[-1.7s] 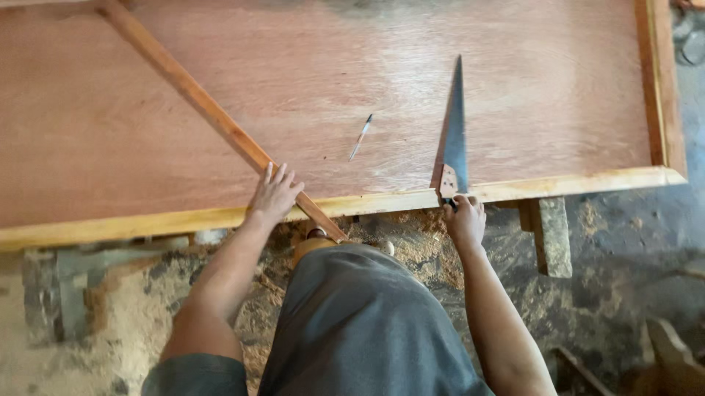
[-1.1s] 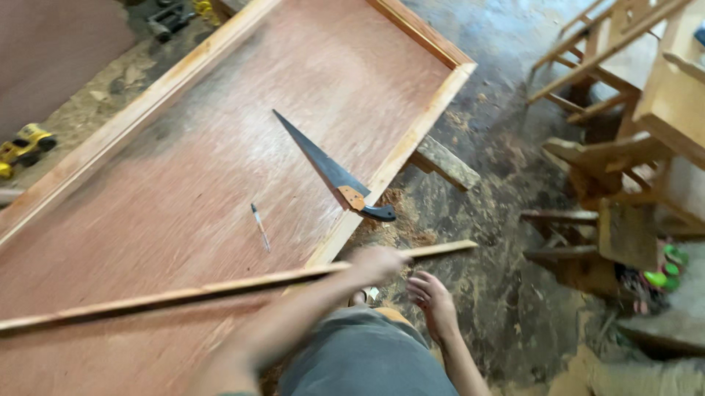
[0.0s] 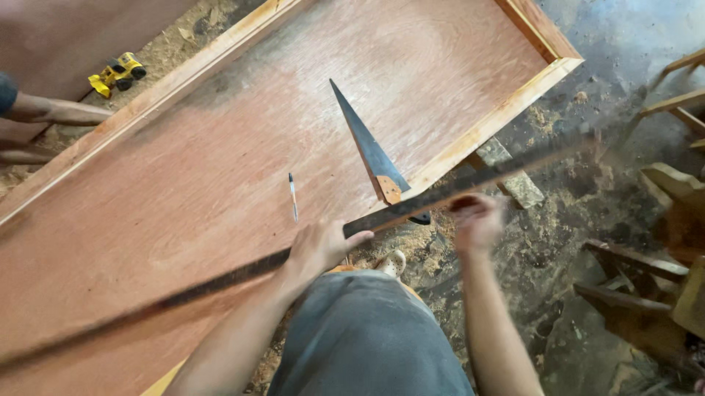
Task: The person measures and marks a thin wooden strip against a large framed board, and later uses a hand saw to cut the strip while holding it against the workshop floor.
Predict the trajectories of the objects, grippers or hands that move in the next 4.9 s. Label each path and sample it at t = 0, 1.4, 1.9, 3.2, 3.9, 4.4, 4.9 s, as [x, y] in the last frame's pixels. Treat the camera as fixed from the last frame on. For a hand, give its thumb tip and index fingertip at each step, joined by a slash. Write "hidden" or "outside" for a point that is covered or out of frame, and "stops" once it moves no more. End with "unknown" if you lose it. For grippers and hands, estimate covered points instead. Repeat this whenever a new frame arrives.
long thin wooden strip: [303, 251] [425, 210] [539, 153] [667, 16] [518, 95] [490, 103] [519, 115]
ballpoint pen with black cap: [293, 196] [506, 233] [667, 131] outside [511, 27] [460, 25] [425, 43]
left hand: [373, 235]/[342, 239] [403, 233]/[388, 263] [502, 202]/[497, 234] [580, 164]/[569, 161] [552, 180]/[561, 194] [561, 167]/[563, 167] [580, 166]/[593, 170]
right hand: [494, 193]/[466, 199] [480, 260]/[479, 257] [623, 141]/[602, 132] outside [502, 47]/[521, 40] [459, 42]/[461, 28] [428, 49]/[412, 35]

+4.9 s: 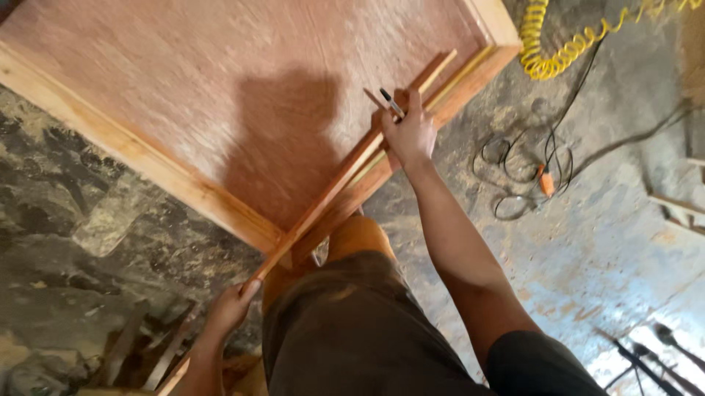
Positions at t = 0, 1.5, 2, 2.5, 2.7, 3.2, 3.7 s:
long thin wooden strip: [308, 218] [289, 264] [267, 275] [259, 273] stops
ballpoint pen with black cap: [394, 107] [471, 109] [302, 221] [273, 216] stops
left hand: [256, 281]/[252, 287] [281, 271]/[277, 287] [274, 274]/[262, 290] [270, 272]/[260, 284] [270, 274]/[258, 285] [270, 273]/[260, 285] [269, 275]/[256, 291]
right hand: [388, 111]/[407, 89] [439, 105]/[455, 100] [279, 235]/[284, 242] [270, 242]/[272, 240] stops

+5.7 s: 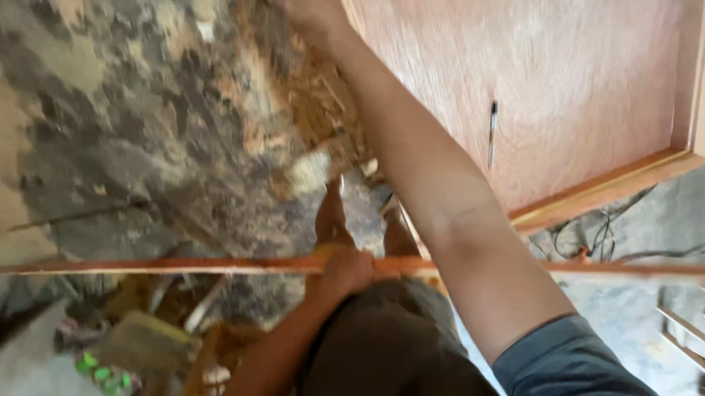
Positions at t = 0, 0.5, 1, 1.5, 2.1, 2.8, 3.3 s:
long thin wooden strip: [352, 265] [334, 252] [411, 259] [406, 235] [425, 245] [429, 236] [416, 228]
hand saw with black and orange handle: hidden [445, 37] [562, 362] [429, 331] [417, 309] [416, 302] [414, 302]
left hand: [396, 276]/[366, 270] [395, 285]/[359, 267] [414, 286]/[391, 249] [404, 268]/[407, 236] [417, 260]/[438, 248] [424, 246]/[442, 237] [396, 157]/[416, 145]

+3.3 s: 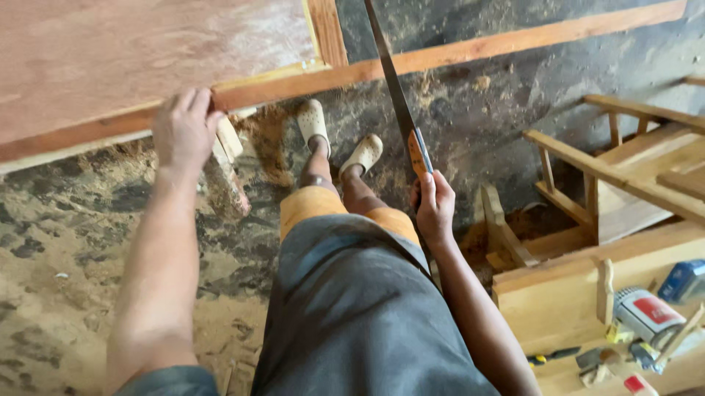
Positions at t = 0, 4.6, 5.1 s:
hand saw with black and orange handle: [404, 116] [413, 161] [410, 152]
right hand: [427, 171]/[417, 187] [438, 216]/[423, 214] [436, 217]/[422, 207]

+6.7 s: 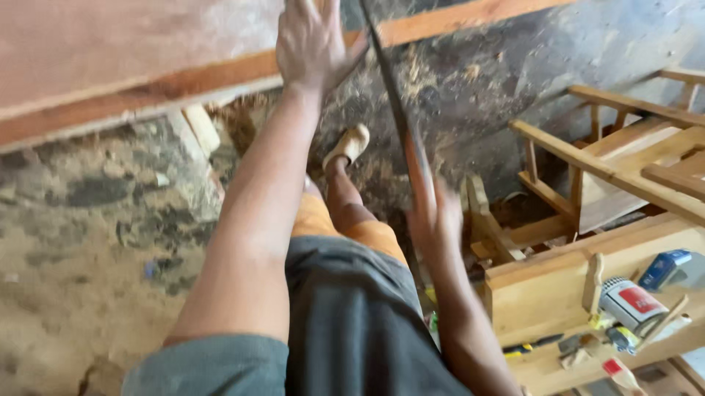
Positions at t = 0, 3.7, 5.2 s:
long thin wooden strip: [289, 59] [307, 50] [125, 126]
hand saw with black and orange handle: [401, 121] [415, 200] [441, 134]
left hand: [365, 26]/outside [359, 18]/outside [373, 46]/outside
right hand: [417, 202]/[421, 189] [433, 265]/[422, 263] [457, 193]/[443, 209]

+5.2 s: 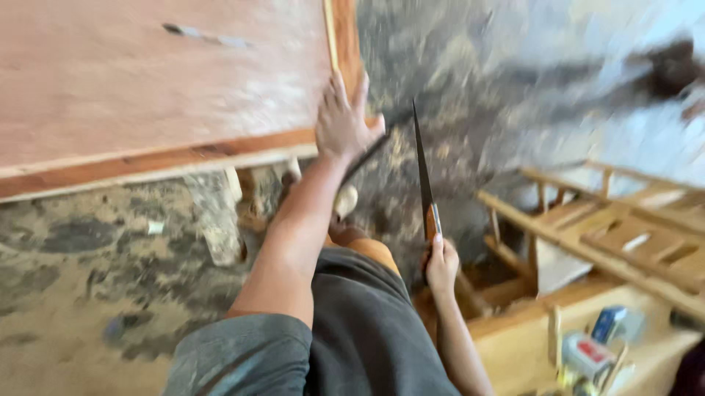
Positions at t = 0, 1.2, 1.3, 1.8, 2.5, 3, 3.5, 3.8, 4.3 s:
long thin wooden strip: [182, 157] [245, 219] [289, 240] [310, 219] [303, 161] [310, 155] [311, 151] [312, 152] [339, 170]
hand saw with black and orange handle: [426, 192] outside outside outside outside stops
left hand: [381, 119]/[362, 74] [233, 246]/[224, 223] [267, 257]/[260, 232] [318, 273]/[302, 269] [328, 205]/[327, 211] [317, 234]/[312, 236] [334, 243]/[336, 237] [332, 237]/[334, 232] [341, 236]/[346, 234]
right hand: [441, 238]/[430, 252] outside [256, 6]/outside outside [271, 92]/[276, 85] outside [270, 22]/[269, 12] [273, 18]/[271, 8] [267, 35]/[270, 14]

